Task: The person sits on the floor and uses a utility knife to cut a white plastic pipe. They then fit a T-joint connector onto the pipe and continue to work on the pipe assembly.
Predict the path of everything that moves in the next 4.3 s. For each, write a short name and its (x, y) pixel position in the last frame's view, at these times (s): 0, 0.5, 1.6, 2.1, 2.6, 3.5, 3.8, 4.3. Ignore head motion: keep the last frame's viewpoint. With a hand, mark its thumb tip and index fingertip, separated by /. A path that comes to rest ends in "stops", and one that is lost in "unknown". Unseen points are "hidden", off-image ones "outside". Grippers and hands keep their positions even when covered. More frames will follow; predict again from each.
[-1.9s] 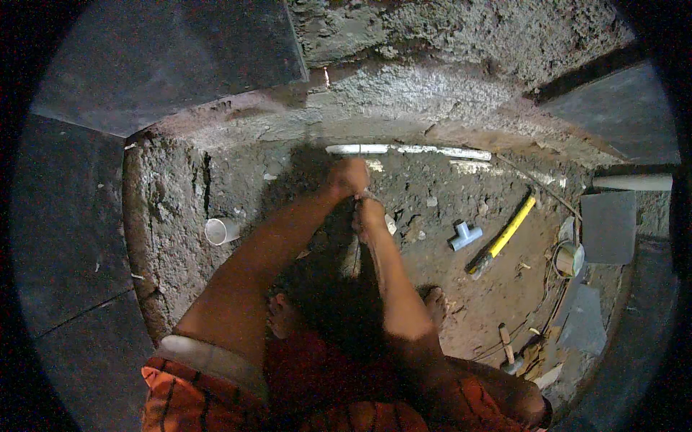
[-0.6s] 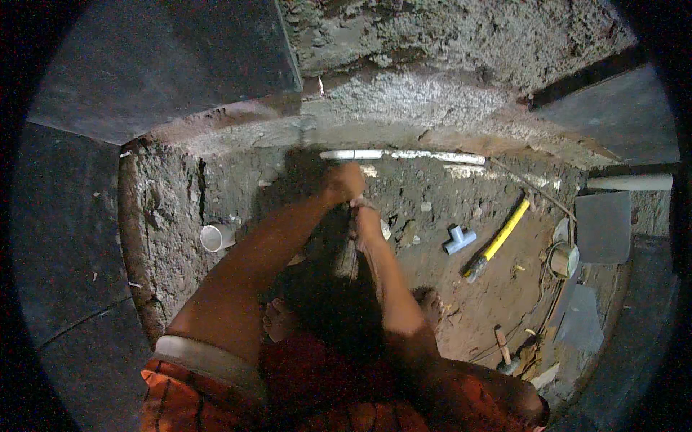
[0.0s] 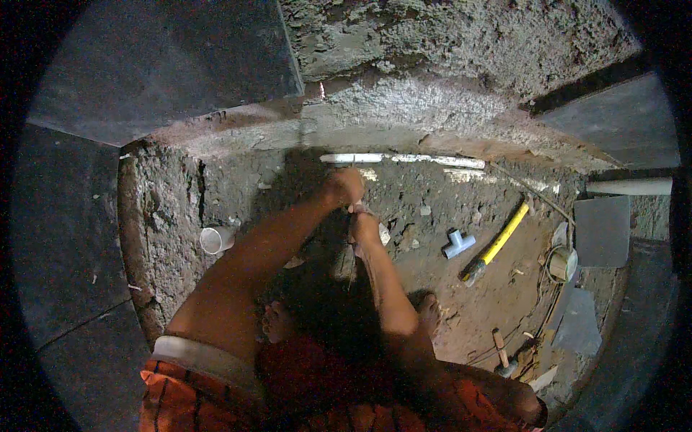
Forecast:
thin hacksaw blade: (353, 215) (355, 216) (353, 211) (380, 209) (368, 211) (362, 212) (348, 204) (361, 211)
left hand: (359, 170)/(356, 169) (361, 188)/(355, 189) (360, 180)/(355, 182) (373, 170)/(368, 175) (353, 171)/(350, 177) (368, 191)/(363, 191) (338, 168)/(335, 174) (359, 178)/(355, 180)
right hand: (351, 204)/(340, 211) (354, 204)/(343, 212) (350, 197)/(345, 208) (367, 202)/(366, 205) (359, 197)/(351, 208) (362, 201)/(347, 206) (345, 198)/(335, 205) (356, 198)/(347, 202)

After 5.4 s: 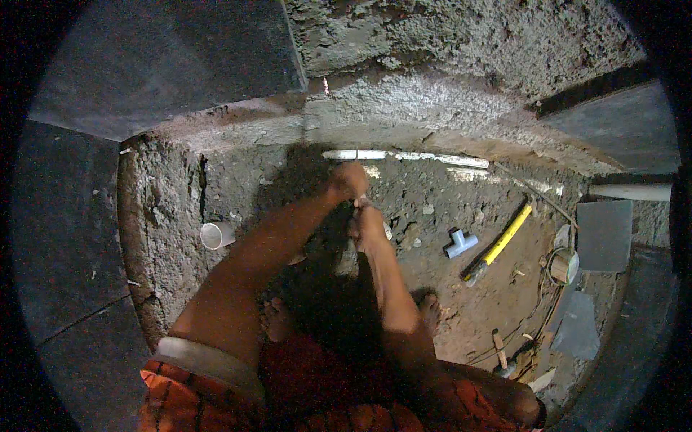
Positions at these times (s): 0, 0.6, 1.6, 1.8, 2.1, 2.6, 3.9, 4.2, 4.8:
thin hacksaw blade: (356, 207) (349, 211) (348, 208) (347, 211) (347, 214) (347, 212) (347, 202) (341, 201) (349, 209)
left hand: (350, 175)/(348, 179) (350, 190)/(346, 191) (355, 184)/(349, 185) (355, 182)/(349, 181) (353, 189)/(348, 188) (355, 188)/(351, 186) (352, 189)/(347, 185) (347, 187)/(343, 183) (362, 187)/(355, 187)

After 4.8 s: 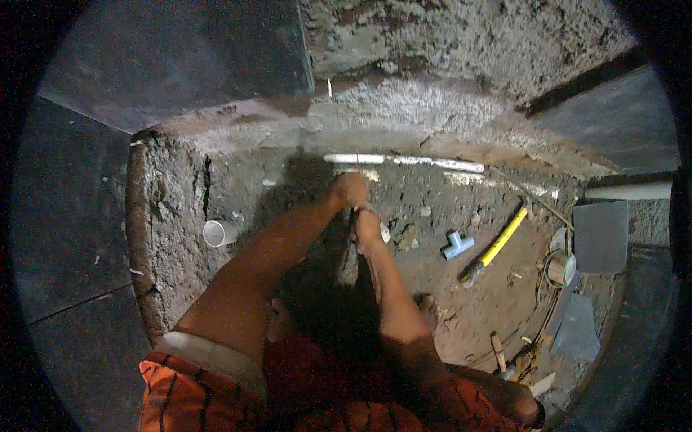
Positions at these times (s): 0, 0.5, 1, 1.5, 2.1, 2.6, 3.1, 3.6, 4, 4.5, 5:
thin hacksaw blade: (355, 215) (351, 215) (361, 218) (357, 220) (362, 212) (347, 208) (350, 213) (352, 215) (354, 211) (367, 222) (361, 222)
left hand: (367, 194)/(360, 194) (352, 199)/(349, 195) (365, 201)/(359, 201) (361, 194)/(356, 197) (364, 188)/(358, 189) (353, 192)/(349, 189) (360, 191)/(355, 188) (359, 198)/(354, 195) (361, 196)/(356, 193) (366, 198)/(362, 196) (366, 202)/(362, 199)
right hand: (352, 207)/(346, 212) (338, 204)/(334, 206) (349, 212)/(352, 211) (350, 215)/(348, 215) (352, 207)/(349, 211) (344, 206)/(340, 210) (349, 208)/(345, 213) (352, 210)/(348, 214) (352, 205)/(347, 210) (357, 210)/(353, 214) (360, 213)/(355, 217)

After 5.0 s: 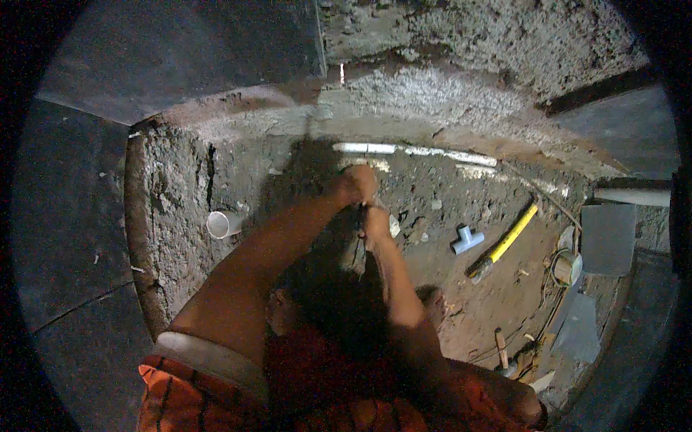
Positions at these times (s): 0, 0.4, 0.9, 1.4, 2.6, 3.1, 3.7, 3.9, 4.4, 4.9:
thin hacksaw blade: (362, 208) (355, 196) (354, 199) (352, 205) (347, 199) (353, 205) (351, 203) (358, 206) (361, 208) (363, 203)
left hand: (367, 187)/(363, 184) (364, 176)/(357, 176) (360, 186)/(356, 179) (359, 174)/(352, 175) (354, 180)/(350, 179) (359, 176)/(352, 179) (352, 181)/(348, 181) (356, 184)/(352, 184) (363, 188)/(357, 188) (368, 181)/(361, 181)
right hand: (361, 199)/(356, 203) (353, 189)/(348, 194) (352, 191)/(346, 196) (348, 190)/(344, 195) (353, 200)/(342, 207) (351, 200)/(343, 207) (353, 202)/(344, 209) (358, 201)/(351, 208) (360, 206)/(351, 213) (361, 197)/(348, 202)

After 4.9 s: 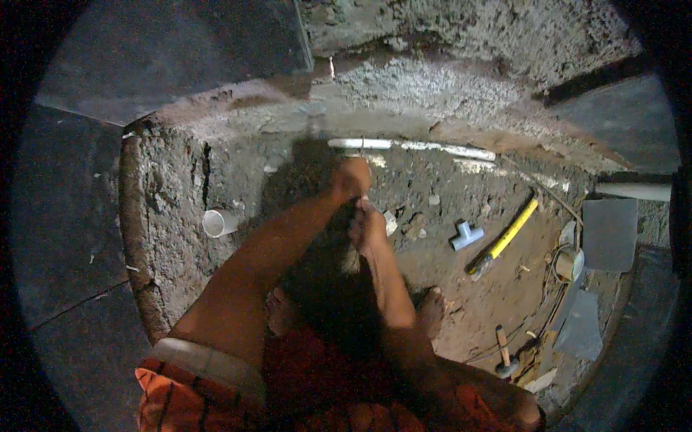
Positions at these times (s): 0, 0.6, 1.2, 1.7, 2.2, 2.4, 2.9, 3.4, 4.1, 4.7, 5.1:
thin hacksaw blade: (360, 202) (353, 212) (356, 206) (353, 197) (343, 191) (355, 196) (347, 202) (348, 205) (351, 206) (349, 214) (357, 210)
left hand: (365, 181)/(358, 181) (355, 187)/(351, 187) (359, 184)/(355, 184) (352, 178)/(348, 176) (343, 175)/(339, 167) (358, 182)/(353, 173) (349, 177)/(344, 168) (351, 178)/(346, 169) (354, 174)/(349, 171) (348, 187)/(345, 182) (346, 176)/(343, 172)
right hand: (357, 196)/(344, 201) (351, 203)/(343, 214) (354, 206)/(350, 218) (348, 195)/(343, 203) (340, 176)/(331, 189) (354, 177)/(344, 187) (339, 185)/(337, 185) (328, 197)/(335, 186) (347, 182)/(345, 184) (348, 194)/(337, 201) (344, 192)/(334, 196)

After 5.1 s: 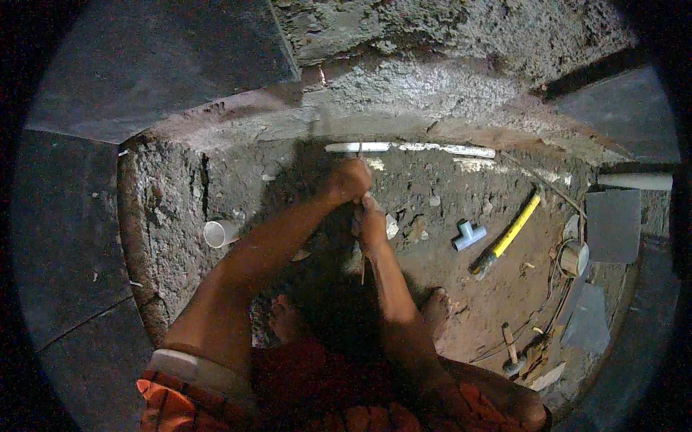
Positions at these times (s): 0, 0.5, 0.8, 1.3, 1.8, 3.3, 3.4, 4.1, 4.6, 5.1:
thin hacksaw blade: (362, 212) (353, 203) (352, 203) (351, 204) (355, 207) (355, 202) (358, 196) (367, 204) (364, 202) (360, 201)

